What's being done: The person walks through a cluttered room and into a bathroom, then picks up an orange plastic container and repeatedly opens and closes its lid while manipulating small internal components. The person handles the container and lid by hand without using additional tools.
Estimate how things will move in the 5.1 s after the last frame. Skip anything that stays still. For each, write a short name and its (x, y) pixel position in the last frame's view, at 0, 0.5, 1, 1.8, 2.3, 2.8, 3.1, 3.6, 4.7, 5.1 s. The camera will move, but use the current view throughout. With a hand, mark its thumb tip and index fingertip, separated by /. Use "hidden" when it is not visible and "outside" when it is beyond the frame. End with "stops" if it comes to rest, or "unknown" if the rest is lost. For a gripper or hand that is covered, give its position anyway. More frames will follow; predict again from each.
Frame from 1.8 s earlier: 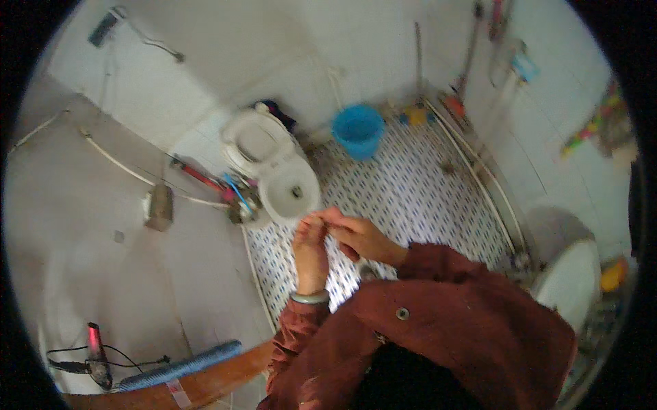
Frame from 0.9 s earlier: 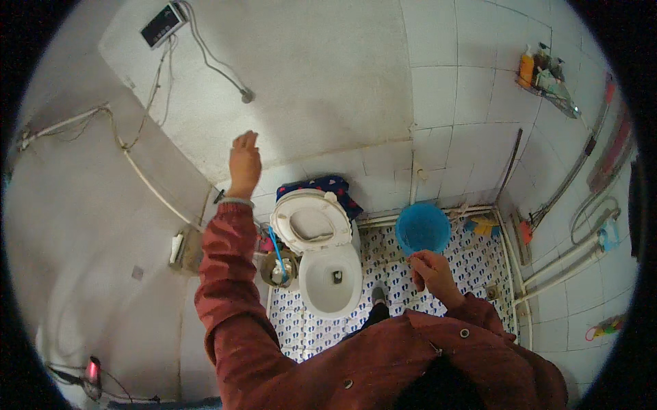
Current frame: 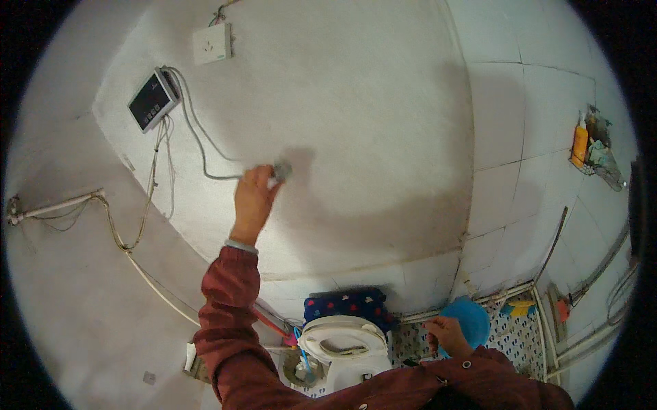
gray power plug with cord: (281, 171) (198, 49) (200, 49) stops
left hand: (271, 180)/(263, 166) (198, 53)/(200, 63) (196, 55)/(199, 62) (205, 53)/(197, 63) (260, 112)/(250, 95) (437, 308)/(440, 306) (446, 312)/(449, 312) (449, 317)/(452, 319) (428, 317)/(435, 317) (417, 312)/(423, 310)
right hand: (428, 325)/(425, 329) (435, 314)/(431, 321) (432, 309)/(427, 316) (425, 306)/(421, 314) (429, 317)/(425, 323) (444, 319)/(439, 323) (454, 331)/(447, 335) (467, 345)/(458, 345) (444, 341)/(440, 341) (440, 334)/(439, 333)

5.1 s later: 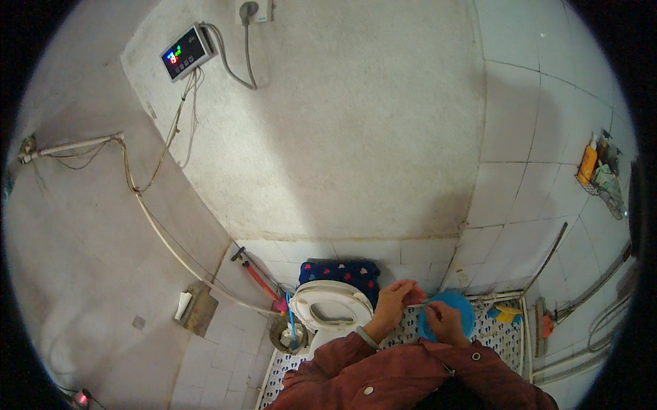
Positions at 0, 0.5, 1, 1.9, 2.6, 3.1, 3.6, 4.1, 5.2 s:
left hand: (409, 283)/(416, 283) (406, 276)/(411, 276) (406, 278)/(411, 278) (419, 277)/(425, 279) (413, 264)/(417, 262) (316, 158)/(320, 154) (239, 32)/(233, 30) (257, 15)/(244, 6) (403, 233)/(413, 227)
right hand: (428, 309)/(428, 309) (427, 303)/(426, 306) (422, 306)/(425, 305) (424, 302)/(427, 299) (418, 279)/(416, 274) (439, 173)/(437, 170) (300, 17)/(299, 14) (273, 12)/outside (411, 237)/(420, 240)

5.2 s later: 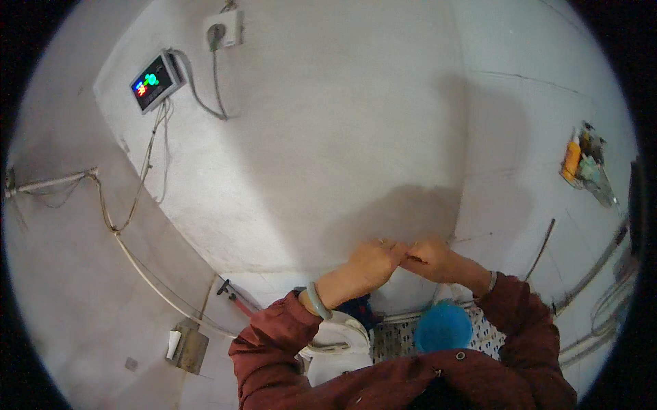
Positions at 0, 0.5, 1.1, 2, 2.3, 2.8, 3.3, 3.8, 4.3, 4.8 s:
left hand: (392, 260)/(402, 253) (463, 372)/(463, 374) (519, 394)/(514, 398) unknown
right hand: (401, 264)/(410, 264) (493, 366)/(488, 369) (535, 386)/(528, 388) unknown

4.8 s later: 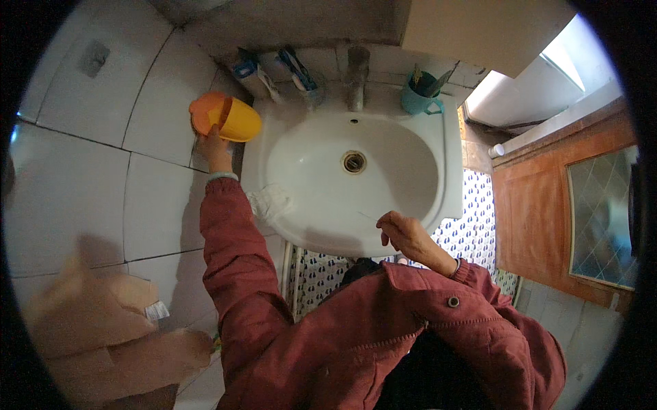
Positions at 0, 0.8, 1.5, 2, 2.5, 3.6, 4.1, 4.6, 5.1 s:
orange plastic container with lid: (226, 118) (373, 186) (446, 212) (462, 215) (463, 232) (492, 261) (483, 254) (469, 230) (470, 229)
thin metal wire: (366, 215) (451, 165) (509, 200) (514, 213) (514, 202) hidden hidden hidden hidden
left hand: (215, 125)/(211, 123) (343, 196)/(339, 179) (429, 220)/(423, 207) (448, 226)/(440, 213) (444, 242)/(441, 223) (486, 262)/(489, 237) (474, 252)/(476, 231) (458, 237)/(454, 224) (459, 238)/(454, 227)
right hand: (386, 226)/(381, 227) (467, 179)/(453, 178) (513, 221)/(500, 220) (523, 229)/(510, 224) (519, 217)/(509, 214) (499, 236)/(486, 234) (497, 227)/(487, 217) (530, 222)/(522, 215) (495, 235)/(487, 229)

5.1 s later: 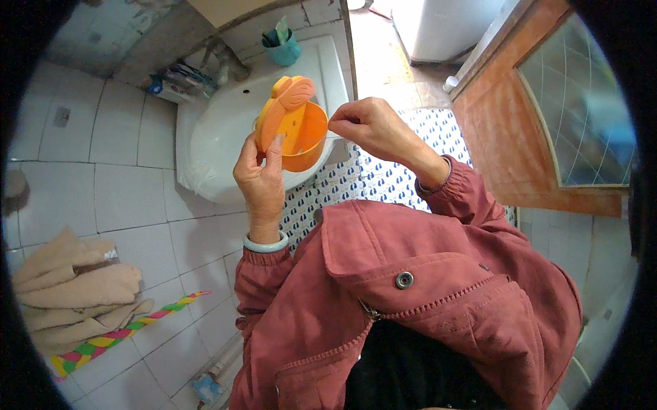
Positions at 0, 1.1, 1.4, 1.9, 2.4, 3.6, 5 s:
orange plastic container with lid: (292, 125) (288, 128) (287, 129) (287, 133) (287, 138) (286, 140) (357, 72)
left hand: (277, 137)/(273, 130) (274, 137)/(274, 135) (274, 140)/(272, 137) (272, 144)/(271, 142) (274, 147)/(272, 146) (268, 148)/(268, 143) (332, 68)/(330, 63)
right hand: (334, 122)/(333, 123) (324, 122)/(318, 120) (323, 129)/(317, 124) (321, 138)/(320, 134) (317, 147)/(317, 147) (311, 130)/(310, 130) (394, 76)/(384, 80)

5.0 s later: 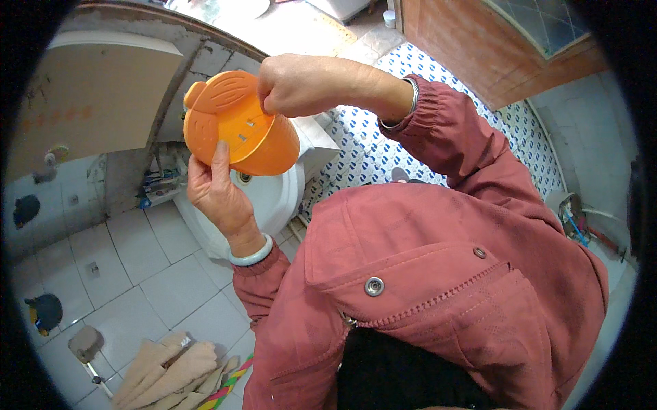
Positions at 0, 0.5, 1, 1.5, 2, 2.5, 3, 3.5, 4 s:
orange plastic container with lid: (241, 124) (234, 138) (238, 156) (235, 165) (237, 173) (235, 171) (241, 171) (251, 173) (270, 169)
left hand: (218, 143)/(216, 137) (212, 160)/(208, 149) (223, 172)/(218, 162) (221, 183)/(216, 175) (225, 188)/(221, 180) (234, 185)/(228, 180) (238, 181)/(230, 176) (244, 179)/(240, 171) (253, 188)/(242, 171)
right hand: (272, 101)/(273, 106) (258, 110)/(251, 115) (263, 158)/(262, 152) (270, 154)/(268, 154) (267, 165)/(269, 161) (256, 173)/(265, 163) (256, 171)/(266, 161) (263, 174)/(274, 166) (293, 111)/(287, 108)

